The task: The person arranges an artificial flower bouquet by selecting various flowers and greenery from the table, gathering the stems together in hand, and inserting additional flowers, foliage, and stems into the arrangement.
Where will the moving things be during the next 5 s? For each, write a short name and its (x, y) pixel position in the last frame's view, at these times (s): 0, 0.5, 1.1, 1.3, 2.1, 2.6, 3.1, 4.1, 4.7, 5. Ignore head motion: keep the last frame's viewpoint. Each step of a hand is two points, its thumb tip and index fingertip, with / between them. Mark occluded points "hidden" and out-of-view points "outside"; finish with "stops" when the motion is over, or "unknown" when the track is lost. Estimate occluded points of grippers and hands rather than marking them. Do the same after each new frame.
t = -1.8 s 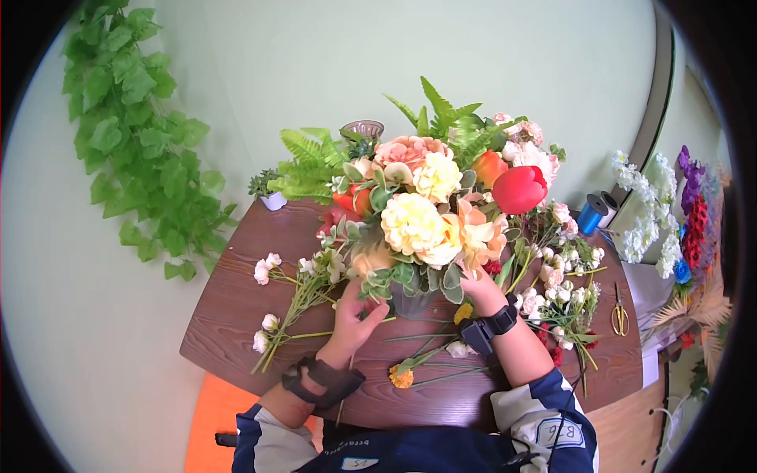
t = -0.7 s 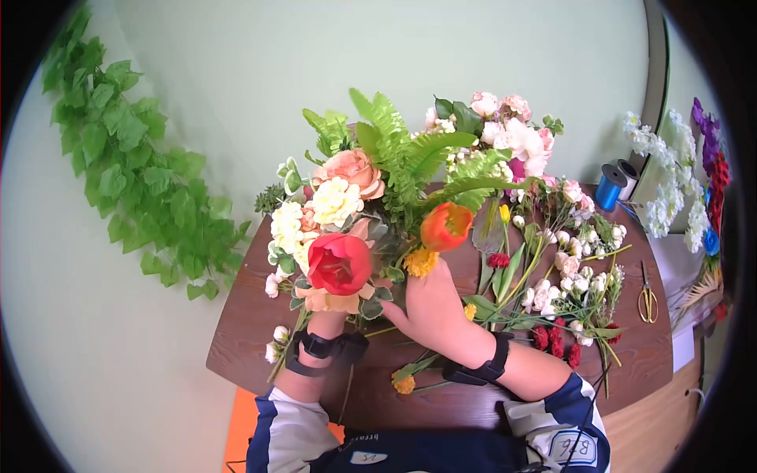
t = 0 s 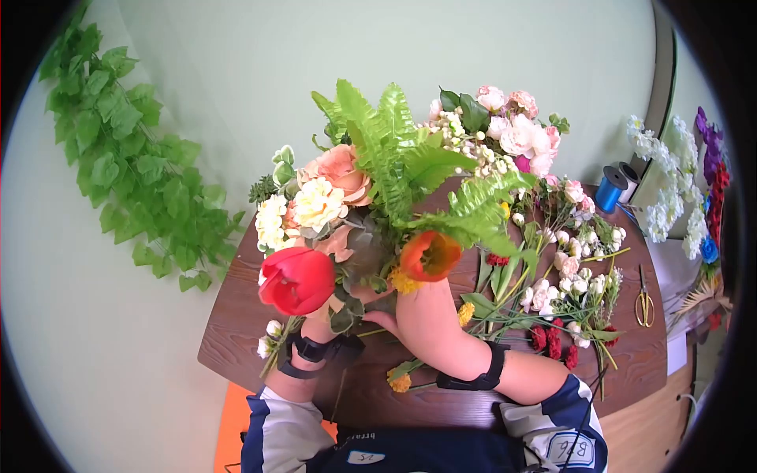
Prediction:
mixed bouquet with red tulip, peach blooms and ferns: (361, 215) (372, 200) (365, 206) (365, 204) (361, 203) stops
pale pink flower sprig: (564, 207) (564, 207) (564, 207) (564, 207) (564, 207) (562, 207) (584, 175) (577, 162) (553, 224) (553, 224)
left hand: (368, 261)/(357, 235) (393, 280)/(389, 251) (390, 275)/(376, 255) (392, 273)/(373, 248) (385, 276)/(384, 251) (380, 269)/(383, 262) (377, 269)/(376, 263) (374, 270)/(388, 260) (377, 271)/(397, 257) (362, 266)/(384, 259)
right hand: (374, 317)/(392, 266) (390, 304)/(399, 257) (425, 323)/(433, 256) (452, 327)/(448, 266) (546, 254)/(548, 253) (553, 220)/(562, 233) (569, 187)/(575, 195) (573, 188)/(574, 187) (590, 213)/(596, 201) (598, 230)/(611, 222)

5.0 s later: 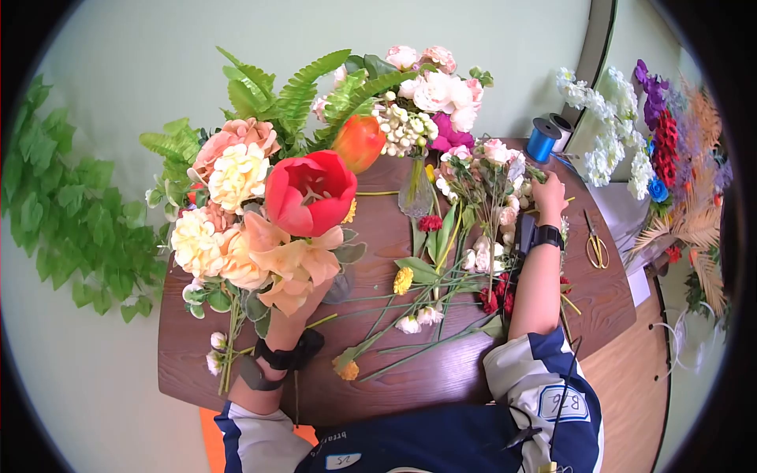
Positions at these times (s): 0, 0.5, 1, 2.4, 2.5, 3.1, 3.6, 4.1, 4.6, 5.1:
mixed bouquet with red tulip, peach blooms and ferns: (270, 189) (273, 188) (275, 190) (294, 183) (293, 183) (286, 187) (289, 184) (298, 180) (297, 179) (290, 188)
white ranunculus spray with greenery: (529, 192) (533, 200) (533, 207) (530, 149) (515, 160) (549, 138) (555, 149) (533, 185) (536, 195) (602, 226)
left hand: (286, 257)/(308, 245) (304, 262)/(316, 240) (302, 254)/(313, 235) (333, 268)/(317, 242) (336, 267)/(319, 244) (332, 273)/(319, 240) (329, 271)/(320, 245) (331, 271)/(327, 250) (331, 271)/(321, 250) (320, 253)/(309, 235)
right hand: (535, 181)/(548, 171) (548, 170)/(555, 173) (539, 157)/(539, 156) (573, 137)/(591, 103) (567, 138)/(575, 96) (599, 151)/(618, 107) (611, 143)/(620, 116) (578, 112)/(577, 81) (573, 130)/(586, 96) (598, 166)/(597, 109)

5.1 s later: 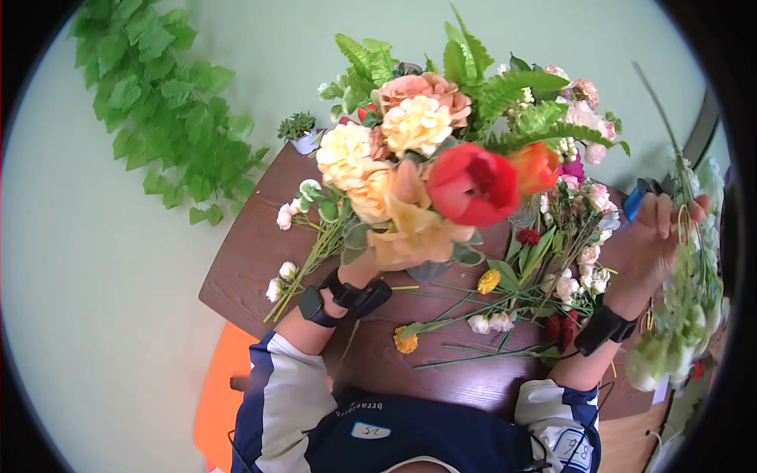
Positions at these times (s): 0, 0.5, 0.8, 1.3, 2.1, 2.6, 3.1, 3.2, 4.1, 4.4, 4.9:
mixed bouquet with red tulip, peach blooms and ferns: (426, 154) (414, 158) (410, 161) (405, 149) (417, 147) (416, 153) (419, 155) (417, 161) (435, 167) (436, 167) (441, 169)
white ranunculus spray with greenery: (684, 278) (701, 260) (691, 263) (679, 230) (618, 163) (530, 135) (542, 161) (526, 162) (532, 192) (523, 182) (528, 184)
left hand: (432, 223)/(429, 203) (428, 223)/(421, 204) (414, 221)/(407, 204) (404, 212)/(392, 195) (431, 229)/(421, 202) (430, 234)/(430, 205) (428, 242)/(427, 220) (426, 247)/(426, 227) (425, 261)/(435, 248) (424, 261)/(442, 243) (373, 242)/(405, 241)
right hand: (687, 237)/(698, 190) (700, 261)/(695, 187) (665, 270)/(665, 175) (620, 224)/(615, 173) (523, 181)/(513, 118) (496, 197)/(483, 172) (478, 192)/(483, 183) (478, 200)/(486, 189) (518, 225)/(524, 199) (493, 223)/(501, 193) (559, 183)/(557, 170)

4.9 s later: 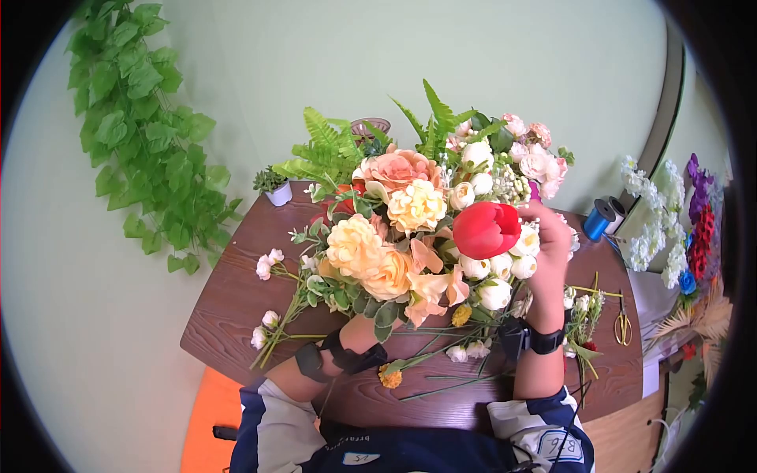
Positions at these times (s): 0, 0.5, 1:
mixed bouquet with red tulip, peach blooms and ferns: (412, 219) (417, 217) (426, 203)
white ranunculus spray with greenery: (490, 225) (491, 220) (489, 173)
left hand: (354, 289)/(383, 286) (414, 241)/(445, 247) (426, 295)/(430, 274)
right hand: (516, 222)/(513, 211) (559, 285)/(563, 284) (545, 268)/(543, 258)

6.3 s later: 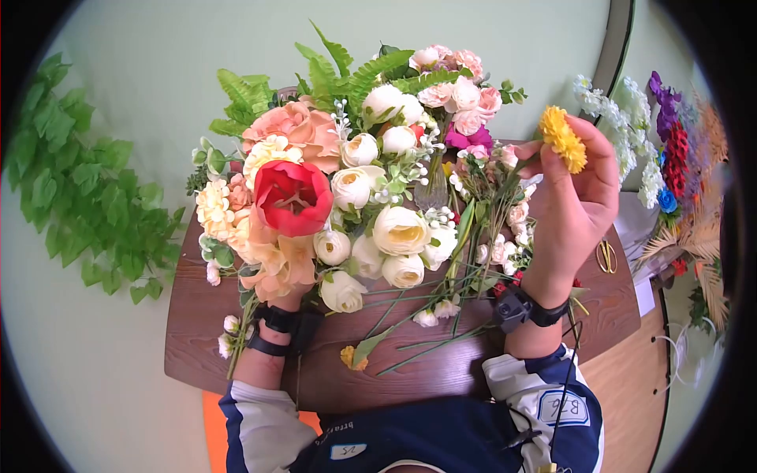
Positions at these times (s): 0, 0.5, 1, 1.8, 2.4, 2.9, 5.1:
yellow pompom flower with leafy stem: (562, 140) (469, 136) (494, 129) (472, 126) (492, 130) (511, 135) outside
right hand: (549, 148)/(562, 118) (456, 147)/(474, 121) (470, 146)/(484, 116) (451, 141)/(450, 125) (423, 188)/(437, 151) (471, 147)/(486, 120) (377, 136)/(380, 133)

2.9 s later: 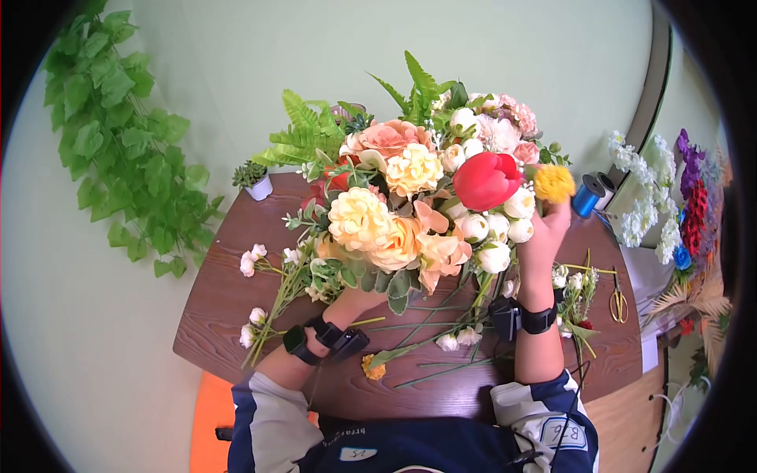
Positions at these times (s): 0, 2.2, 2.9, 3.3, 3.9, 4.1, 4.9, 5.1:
mixed bouquet with red tulip, peach blooms and ferns: (405, 196) hidden hidden hidden (422, 190) stops
white ranunculus spray with greenery: (483, 196) hidden hidden hidden (497, 211) stops
yellow pompom flower with leafy stem: (554, 183) (532, 13) (514, 111) (502, 97) (516, 102) (517, 109) (457, 137) (443, 127)
right hand: (519, 190)/(534, 168) (456, 168)/(456, 165) (468, 177)/(468, 172) (506, 128)/(501, 109) (474, 140)/(489, 115) (480, 136)/(486, 117) (470, 151)/(473, 121) (472, 165)/(469, 146)

